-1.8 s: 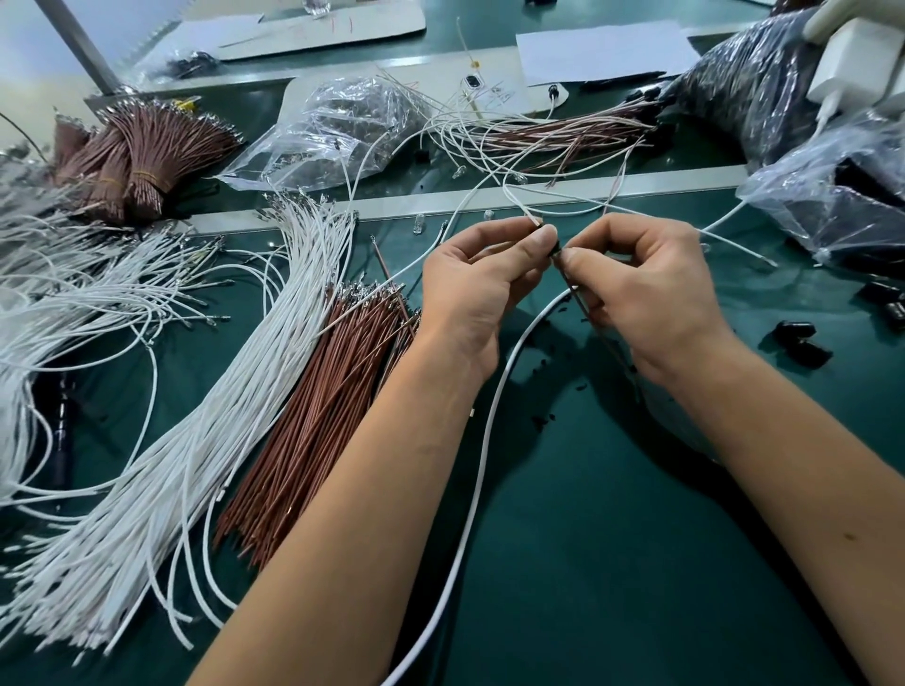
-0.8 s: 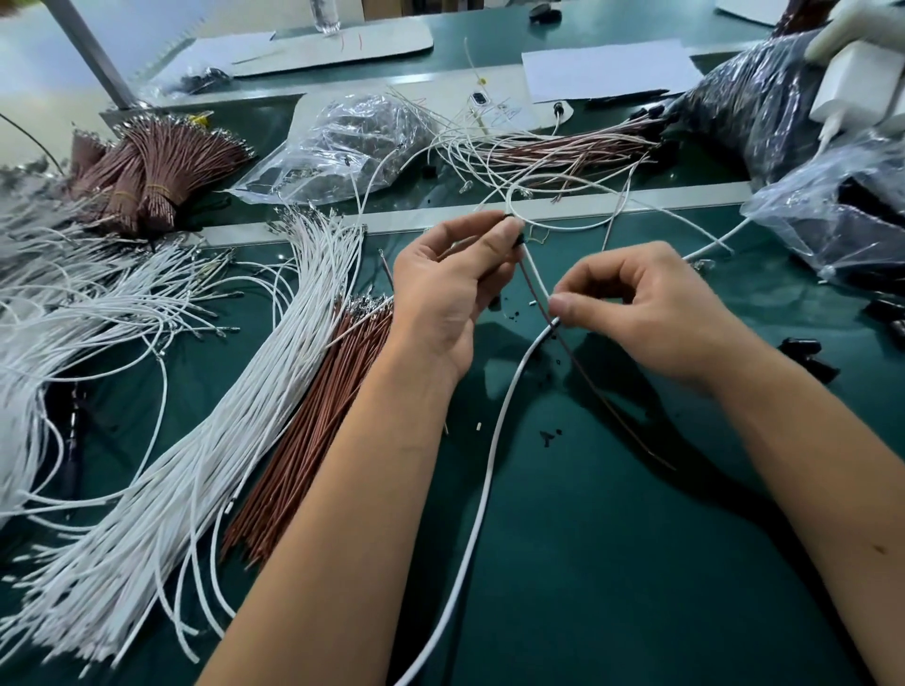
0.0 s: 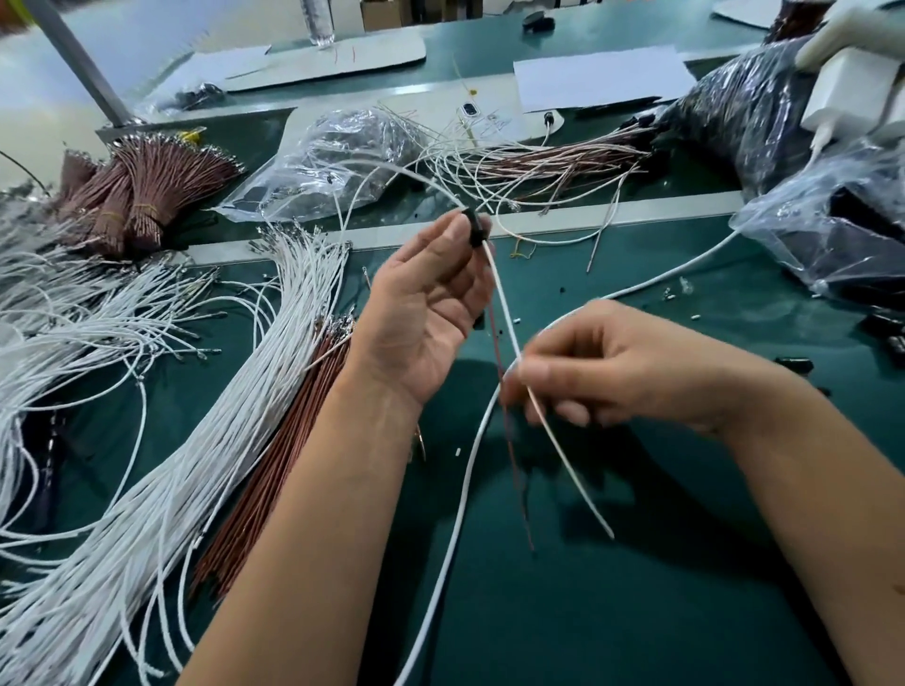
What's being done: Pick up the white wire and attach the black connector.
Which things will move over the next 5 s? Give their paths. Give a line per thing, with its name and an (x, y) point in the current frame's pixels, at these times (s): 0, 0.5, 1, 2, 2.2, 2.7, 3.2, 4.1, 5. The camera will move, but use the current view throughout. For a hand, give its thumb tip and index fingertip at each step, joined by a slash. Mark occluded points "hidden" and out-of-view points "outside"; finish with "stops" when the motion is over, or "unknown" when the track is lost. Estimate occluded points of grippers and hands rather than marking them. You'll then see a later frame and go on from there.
black connector: (475, 229) (520, 264) (530, 257) (525, 260) (531, 262) (532, 264) (521, 256) (518, 273) (539, 279)
white wire: (455, 201) (547, 414) (561, 492) (672, 481) (678, 470) (676, 472) (669, 468) (609, 528) (564, 506)
brown wire: (505, 403) (528, 421) (534, 420) (605, 389) (608, 377) (603, 379) (598, 382) (499, 440) (511, 415)
left hand: (466, 233)/(475, 224) (519, 271)/(506, 249) (529, 283)/(513, 247) (532, 277)/(523, 260) (541, 275)/(532, 261) (545, 280)/(531, 268) (529, 277)/(523, 256) (509, 286)/(520, 263) (537, 293)/(543, 267)
right hand: (513, 372)/(516, 408) (517, 348)/(523, 391) (526, 309)/(524, 310) (542, 290)/(540, 306) (545, 286)/(541, 300) (545, 287)/(545, 297) (542, 294)/(541, 298) (507, 322)/(515, 348) (528, 339)/(542, 355)

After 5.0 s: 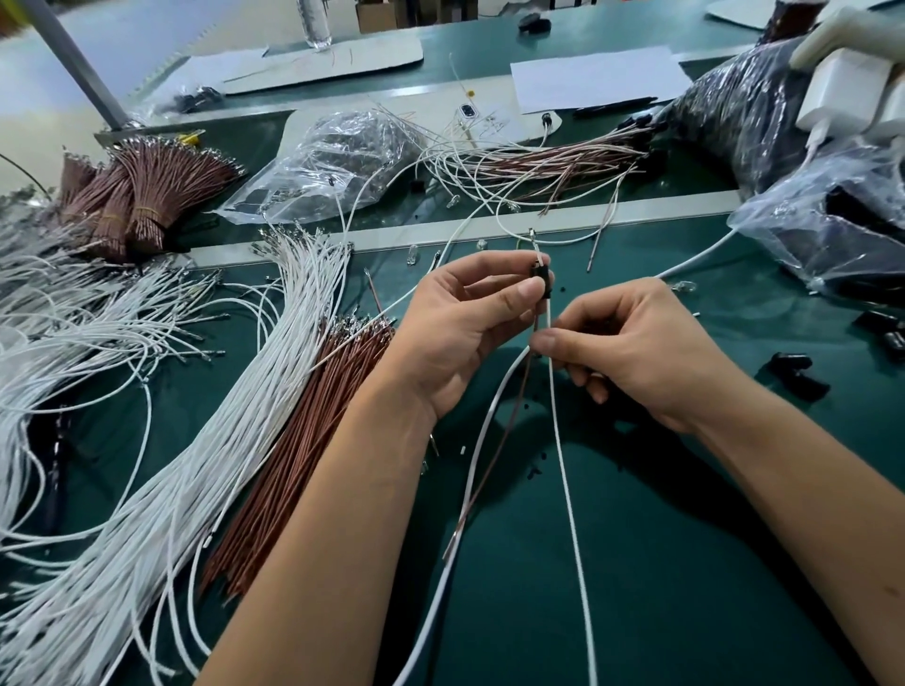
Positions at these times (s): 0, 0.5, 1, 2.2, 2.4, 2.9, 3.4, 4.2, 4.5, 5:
black connector: (542, 279) (545, 273) (550, 266) (546, 282) (545, 283) (548, 284) (554, 271) (559, 268) (562, 265) (570, 281)
white wire: (568, 502) (542, 499) (570, 487) (602, 499) (603, 497) (610, 501) (608, 497) (603, 495) (602, 486) (596, 493)
brown wire: (515, 413) (529, 414) (537, 412) (544, 428) (548, 429) (553, 431) (550, 423) (551, 419) (555, 406) (546, 406)
left hand: (540, 293)/(545, 266) (544, 289)/(547, 263) (547, 285)/(547, 256) (536, 272)/(539, 273) (533, 274)/(532, 273) (534, 277)/(533, 274) (554, 293)/(544, 270) (559, 294)/(540, 255) (564, 294)/(546, 254) (574, 316)/(567, 260)
right hand: (531, 337)/(545, 353) (548, 309)/(539, 325) (559, 326)/(559, 329) (554, 319)/(551, 325) (550, 321)/(555, 329) (559, 324)/(557, 339) (550, 315)/(558, 331) (551, 320)/(559, 324) (554, 316)/(561, 323) (554, 304)/(569, 319)

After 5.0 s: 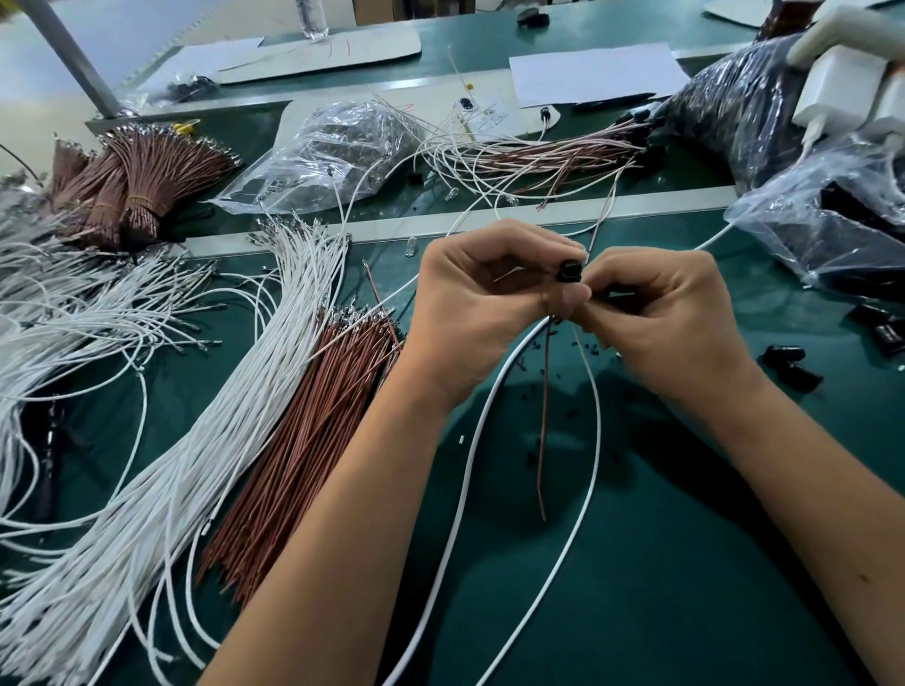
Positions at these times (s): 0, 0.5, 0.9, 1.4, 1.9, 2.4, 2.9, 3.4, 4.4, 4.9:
black connector: (570, 272) (568, 262) (568, 268) (576, 272) (566, 259) (570, 264) (577, 269) (551, 246) (540, 261) (520, 249)
white wire: (594, 481) (597, 480) (596, 480) (596, 476) (606, 477) (602, 479) (602, 478) (616, 481) (626, 493) (612, 478)
brown wire: (544, 396) (545, 392) (547, 395) (542, 385) (547, 387) (543, 385) (537, 384) (550, 396) (581, 414) (561, 400)
left hand: (573, 307)/(567, 251) (576, 298)/(567, 235) (578, 301)/(569, 238) (584, 306)/(576, 242) (574, 294)/(564, 245) (584, 294)/(572, 239) (585, 300)/(578, 245) (556, 271)/(553, 263) (550, 277)/(536, 286) (533, 263)/(525, 267)
right hand: (554, 294)/(568, 309) (551, 295)/(569, 312) (546, 301)/(559, 308) (546, 300)/(575, 321) (557, 286)/(561, 289) (560, 281)/(565, 291) (565, 290)/(571, 303) (547, 308)/(554, 318) (550, 333)/(559, 348) (542, 306)/(540, 333)

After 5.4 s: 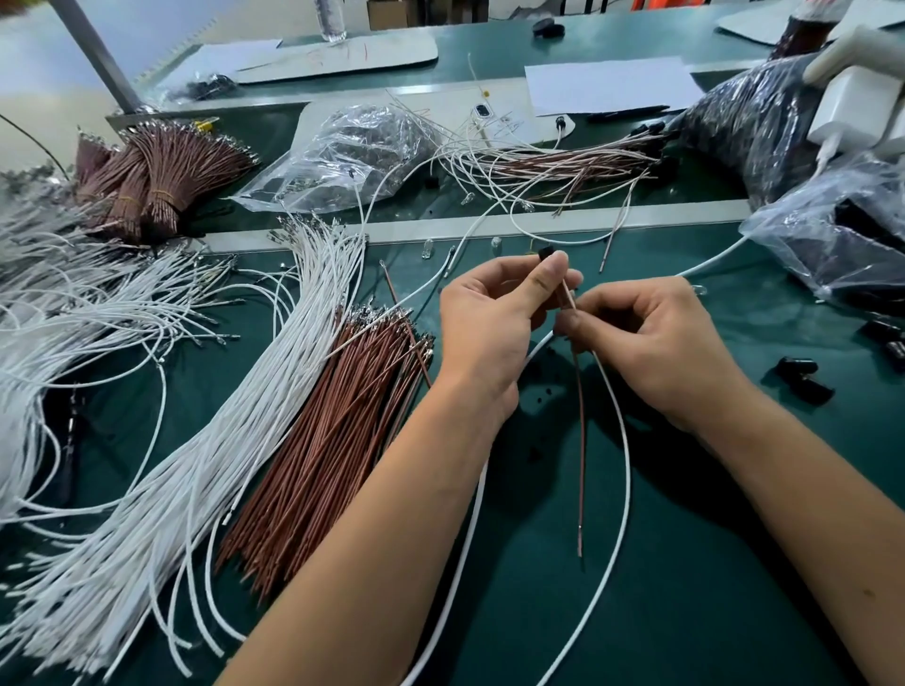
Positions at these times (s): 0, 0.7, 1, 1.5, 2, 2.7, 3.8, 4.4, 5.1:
black connector: (547, 255) (508, 253) (521, 267) (551, 280) (554, 284) (568, 289) (575, 288) (576, 293) (573, 274)
white wire: (628, 481) (579, 457) (582, 466) (593, 475) (598, 478) (546, 485) (477, 482) (470, 489) (474, 477)
brown wire: (581, 403) (536, 397) (538, 399) (538, 399) (541, 407) (493, 424) hidden hidden hidden
small clear bulb: hidden (503, 239) (532, 244) (581, 268) (569, 279) (579, 282) hidden hidden hidden
left hand: (561, 267)/(555, 275) (525, 265)/(506, 261) (535, 289)/(520, 274) (560, 303)/(549, 285) (559, 307)/(549, 288) (560, 310)/(560, 287) (569, 312)/(556, 298) (571, 316)/(559, 303) (568, 292)/(558, 285)
right hand: (558, 318)/(560, 336) (503, 236)/(479, 231) (515, 220)/(521, 226) (593, 256)/(591, 250) (581, 281)/(574, 272) (583, 280)/(580, 283) (584, 278)/(584, 284) (582, 289)/(583, 291) (585, 260)/(573, 274)

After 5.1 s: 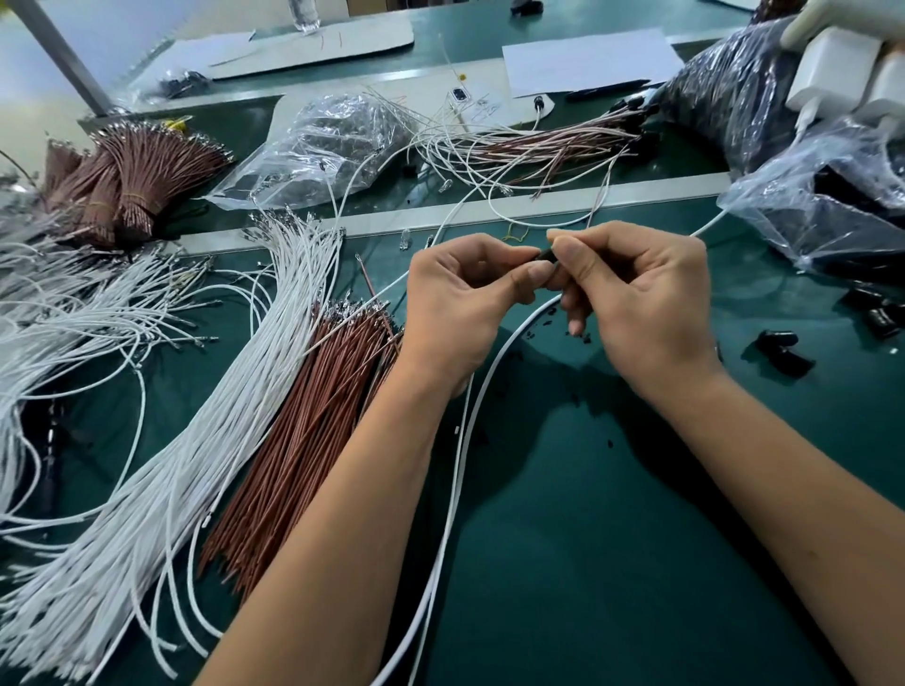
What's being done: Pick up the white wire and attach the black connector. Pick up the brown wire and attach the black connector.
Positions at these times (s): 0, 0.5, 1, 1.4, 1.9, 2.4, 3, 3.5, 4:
black connector: (547, 257) (545, 250) (680, 101) (671, 62) hidden hidden hidden hidden hidden
white wire: (457, 467) (461, 459) (472, 315) (441, 239) (461, 206) (451, 220) (453, 211) (483, 198) hidden
brown wire: hidden hidden (580, 169) (583, 103) hidden hidden hidden hidden hidden
left hand: (543, 275)/(533, 269) (549, 274)/(534, 266) (550, 198)/(545, 200) (506, 132)/(512, 129) (473, 127)/(469, 128) (447, 182)/(441, 173) (438, 154)/(416, 170) (480, 199)/(485, 223) (364, 223)/(372, 225)
right hand: (558, 242)/(547, 258) (555, 239)/(543, 244) (691, 81)/(689, 102) (684, 43)/(672, 49) (611, 105)/(598, 102) (498, 185)/(504, 177) (500, 187)/(499, 178) (480, 227)/(500, 221) (430, 303)/(436, 296)

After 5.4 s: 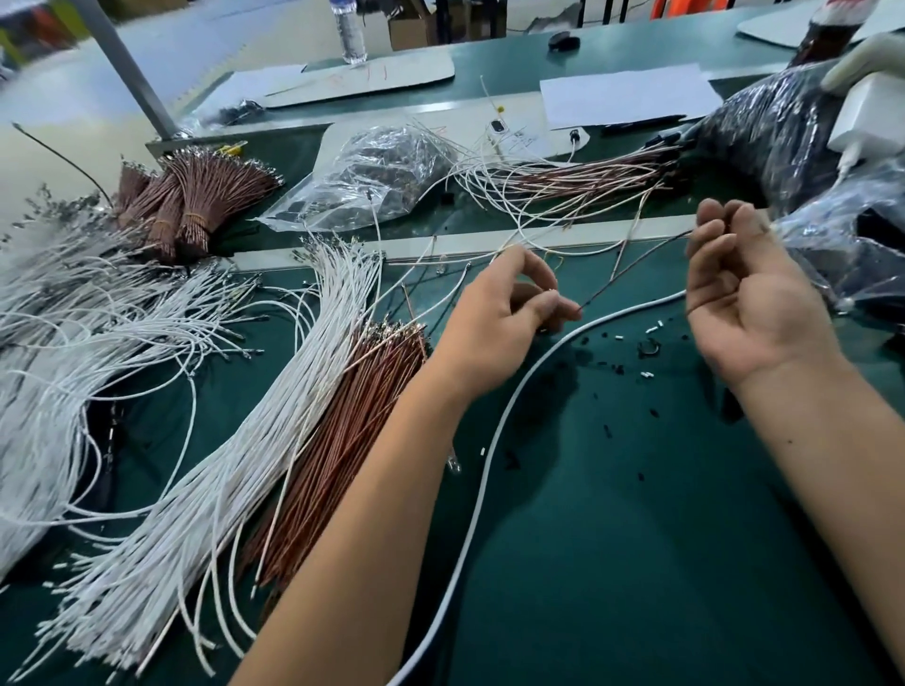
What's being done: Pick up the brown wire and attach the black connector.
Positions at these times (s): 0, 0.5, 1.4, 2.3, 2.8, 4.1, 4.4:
brown wire: (622, 272) (622, 241) (709, 243) (753, 222) (746, 214) (603, 187) (524, 175)
black connector: (506, 319) (506, 319) (506, 319) (548, 296) (554, 296) (578, 310) (550, 265)
left hand: (546, 298)/(544, 295) (537, 295)/(531, 290) (516, 302)/(507, 294) (551, 317)/(551, 296) (546, 306)/(561, 294) (578, 326)/(555, 298) (556, 286)/(554, 264)
right hand: (734, 211)/(728, 210) (590, 280)/(576, 270) (629, 256)/(638, 249) (624, 248)/(628, 246) (608, 252)/(614, 254) (578, 280)/(564, 278) (554, 293)/(556, 290)

